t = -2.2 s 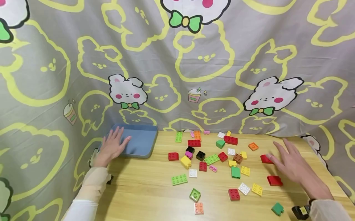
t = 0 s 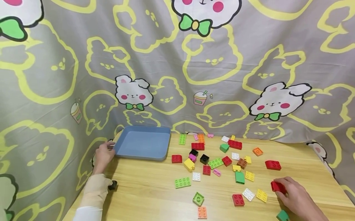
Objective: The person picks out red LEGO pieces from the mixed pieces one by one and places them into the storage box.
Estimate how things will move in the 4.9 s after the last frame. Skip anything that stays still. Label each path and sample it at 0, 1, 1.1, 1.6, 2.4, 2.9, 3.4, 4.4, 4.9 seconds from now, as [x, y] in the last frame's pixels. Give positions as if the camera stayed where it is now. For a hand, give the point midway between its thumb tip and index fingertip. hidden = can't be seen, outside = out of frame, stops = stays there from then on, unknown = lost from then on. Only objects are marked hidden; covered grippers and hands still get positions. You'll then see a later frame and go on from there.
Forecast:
blue plastic tray: [143, 143] [152, 144] [153, 144] [155, 143] stops
red LEGO brick with smooth side: [278, 187] [259, 171] [254, 168] [222, 155] [182, 141] [167, 147] [165, 151] stops
left hand: [112, 147] [123, 148] [123, 148] [125, 147] stops
right hand: [277, 190] [257, 174] [252, 170] [220, 156] [181, 143] [164, 149] [163, 154] [166, 147] [181, 154]

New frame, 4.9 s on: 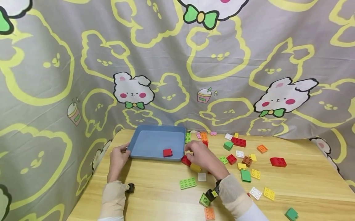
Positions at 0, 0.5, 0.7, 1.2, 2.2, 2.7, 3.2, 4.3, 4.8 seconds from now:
red rounded LEGO brick: [186, 161] [186, 161] [186, 161] [185, 159] [187, 159] [186, 156] [177, 151] [152, 148] [152, 152]

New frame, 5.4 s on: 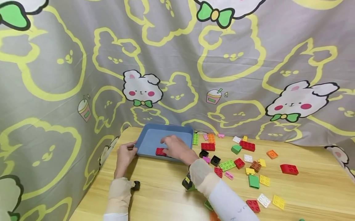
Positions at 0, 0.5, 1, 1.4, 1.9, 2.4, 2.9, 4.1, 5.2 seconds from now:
long red LEGO brick: [208, 147] [208, 147] [206, 147] [205, 147] [205, 145] [207, 142] [201, 139] [180, 141] [179, 145]
right hand: [161, 147] [177, 146] [199, 141] [205, 146] [205, 146] [206, 145] [199, 141] [179, 143] [177, 144]

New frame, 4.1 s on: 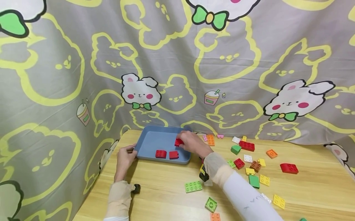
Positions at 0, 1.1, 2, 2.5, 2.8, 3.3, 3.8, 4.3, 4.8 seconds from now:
red square LEGO brick: hidden hidden [256, 207] [256, 207] [256, 207] [255, 206] [252, 203] [247, 190] [228, 171]
right hand: [178, 144] [177, 146] [210, 155] [233, 175] [244, 193] [253, 209] [253, 208] [244, 195] [224, 175]

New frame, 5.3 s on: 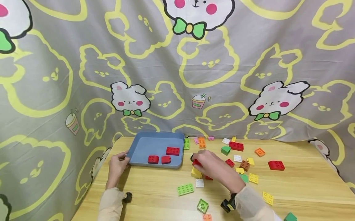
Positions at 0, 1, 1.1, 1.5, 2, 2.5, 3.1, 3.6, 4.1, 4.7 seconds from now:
red square LEGO brick: [197, 163] [175, 148] [173, 148] [165, 148] [159, 148] stops
right hand: [194, 166] [171, 151] [170, 150] [162, 149] [157, 151] [158, 151] [159, 145] [180, 143] [204, 155] [207, 172]

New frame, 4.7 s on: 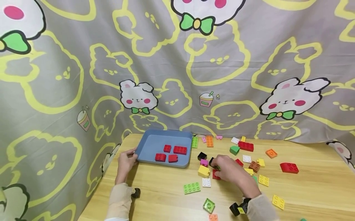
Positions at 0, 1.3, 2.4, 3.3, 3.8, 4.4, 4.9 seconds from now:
red square LEGO brick: [216, 174] [214, 167] [186, 137] [184, 142] stops
right hand: [214, 172] [211, 170] [184, 139] [183, 143] [185, 139] [218, 148] [235, 157]

